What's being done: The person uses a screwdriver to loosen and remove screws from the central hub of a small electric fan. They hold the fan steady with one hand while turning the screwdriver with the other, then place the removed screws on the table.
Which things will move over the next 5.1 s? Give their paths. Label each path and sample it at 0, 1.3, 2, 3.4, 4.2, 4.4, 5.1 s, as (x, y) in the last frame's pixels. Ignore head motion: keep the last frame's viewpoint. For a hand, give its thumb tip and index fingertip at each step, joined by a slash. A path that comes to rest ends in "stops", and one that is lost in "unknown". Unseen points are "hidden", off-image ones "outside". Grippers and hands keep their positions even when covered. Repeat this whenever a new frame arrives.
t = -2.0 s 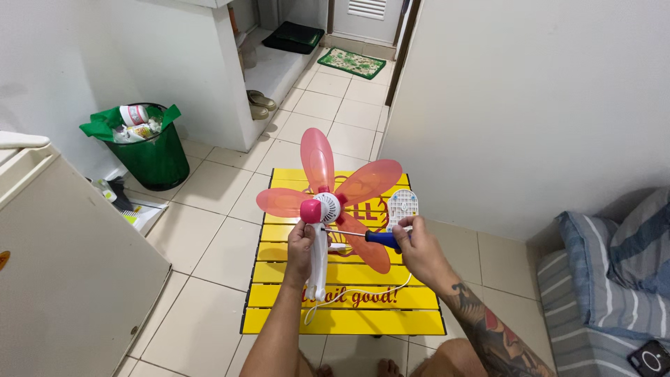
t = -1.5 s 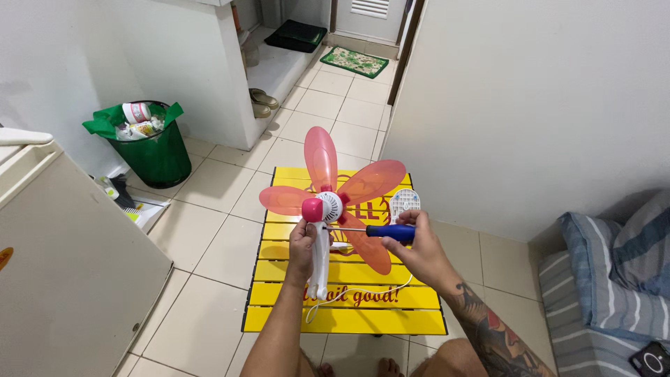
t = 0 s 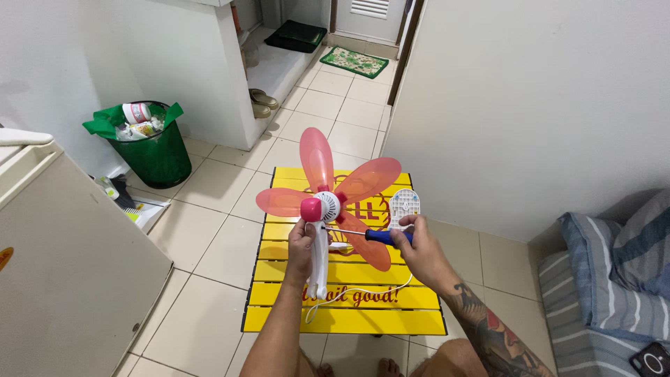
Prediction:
right hand: (394, 232)/(404, 222) (395, 236)/(401, 226) (395, 250)/(398, 236) (391, 250)/(399, 230) (395, 245)/(403, 227) (394, 242)/(402, 218) (392, 249)/(398, 229)

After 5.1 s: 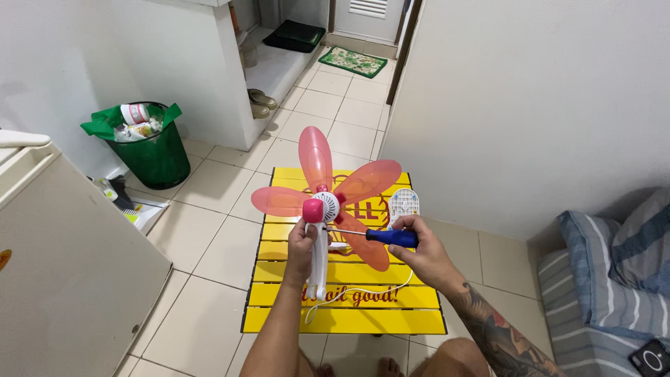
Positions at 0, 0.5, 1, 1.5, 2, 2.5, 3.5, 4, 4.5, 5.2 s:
blue-handled screwdriver: (372, 235) (373, 237) (371, 236) (373, 230) (373, 231) (373, 238) (371, 251) (370, 245) (369, 253) (370, 246)
right hand: (391, 249)/(397, 228) (395, 231)/(400, 224) (404, 226)/(399, 231) (394, 235)/(402, 219) (394, 240)/(400, 225) (398, 232)/(400, 232) (395, 247)/(383, 263) (391, 257)/(386, 242) (390, 245)/(376, 262) (383, 262)/(384, 243)

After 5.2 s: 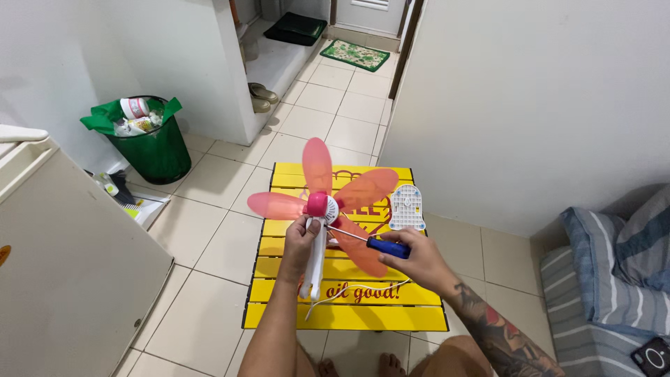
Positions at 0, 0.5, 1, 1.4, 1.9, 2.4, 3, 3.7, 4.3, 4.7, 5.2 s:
right hand: (384, 259)/(385, 240) (392, 245)/(385, 255) (398, 242)/(393, 223) (393, 238)/(392, 239) (392, 246)/(398, 227) (393, 244)/(400, 227) (394, 244)/(400, 229) (402, 248)/(408, 225) (401, 242)/(407, 229) (399, 248)/(406, 229) (393, 249)/(397, 234)

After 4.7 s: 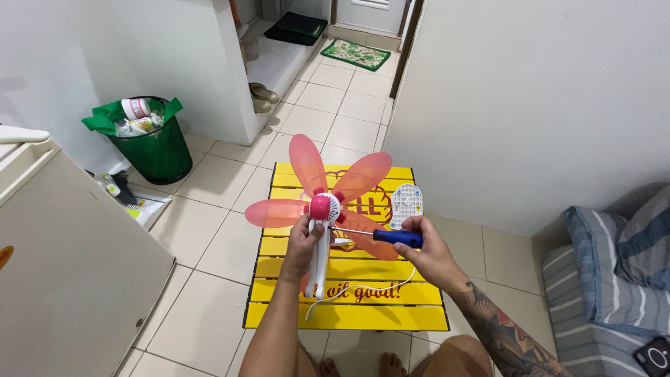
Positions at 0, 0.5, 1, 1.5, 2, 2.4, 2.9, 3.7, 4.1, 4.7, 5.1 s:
blue-handled screwdriver: (377, 235) (377, 241) (370, 241) (337, 230) (340, 223) (337, 224) (336, 226) (376, 216) (418, 224) (446, 240) (445, 241)
curved white plastic arm cover: hidden hidden (313, 260) (317, 249) (320, 240) (312, 240) (303, 251) (284, 248) stops
left hand: (323, 224)/(325, 217) (324, 223)/(326, 219) (316, 217)/(321, 214) (317, 205)/(322, 208) (295, 203)/(318, 207) (299, 216)/(307, 209) (293, 225)/(296, 219) (292, 197)/(292, 202) (363, 216)/(365, 212) (392, 259)/(392, 260) (389, 257)/(391, 259)
right hand: (398, 247)/(405, 228) (392, 248)/(397, 233) (380, 251)/(383, 250) (328, 244)/(338, 244) (330, 237)/(335, 240) (327, 238)/(332, 240) (327, 241)/(332, 240) (364, 232)/(371, 229) (406, 239)/(412, 237) (433, 255)/(439, 254) (433, 256)/(438, 255)

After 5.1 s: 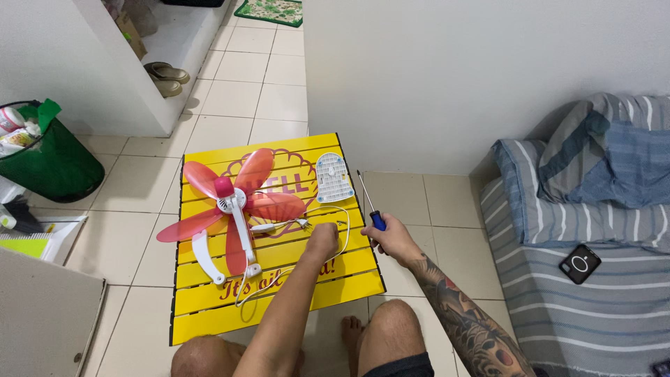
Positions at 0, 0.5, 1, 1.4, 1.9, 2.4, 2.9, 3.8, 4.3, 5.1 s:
blue-handled screwdriver: (375, 213) (353, 215) (297, 227) (290, 228) (285, 222) (282, 219) (279, 220) (285, 216) stops
left hand: (332, 237)/(335, 237) (305, 220)/(305, 216) (243, 217)/(237, 216) (252, 216)/(242, 207) (240, 221)/(235, 206) (242, 221)/(232, 207) (235, 222)/(228, 206) (237, 223)/(230, 207) stops
right hand: (365, 231)/(371, 228) (349, 232)/(354, 228) (306, 241)/(308, 235) (299, 238)/(302, 229) (291, 228)/(296, 222) (290, 225)/(292, 218) (288, 227)/(288, 220) (301, 217)/(306, 213) (303, 218)/(307, 212) (310, 213)/(314, 213)

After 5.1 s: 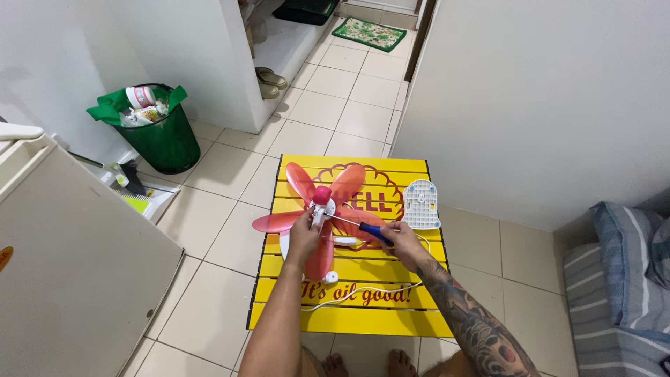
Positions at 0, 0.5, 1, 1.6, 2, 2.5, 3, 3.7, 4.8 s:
left hand: (318, 224)/(313, 207) (321, 222)/(313, 211) (323, 225)/(315, 211) (329, 229)/(316, 212) (330, 229)/(314, 217) stops
right hand: (384, 228)/(387, 228) (387, 224)/(383, 235) (390, 229)/(387, 232) (390, 225)/(389, 219) (393, 223)/(392, 217) (392, 218)/(390, 221) (393, 219)/(395, 217) (396, 209)/(392, 220) (404, 213)/(398, 223)

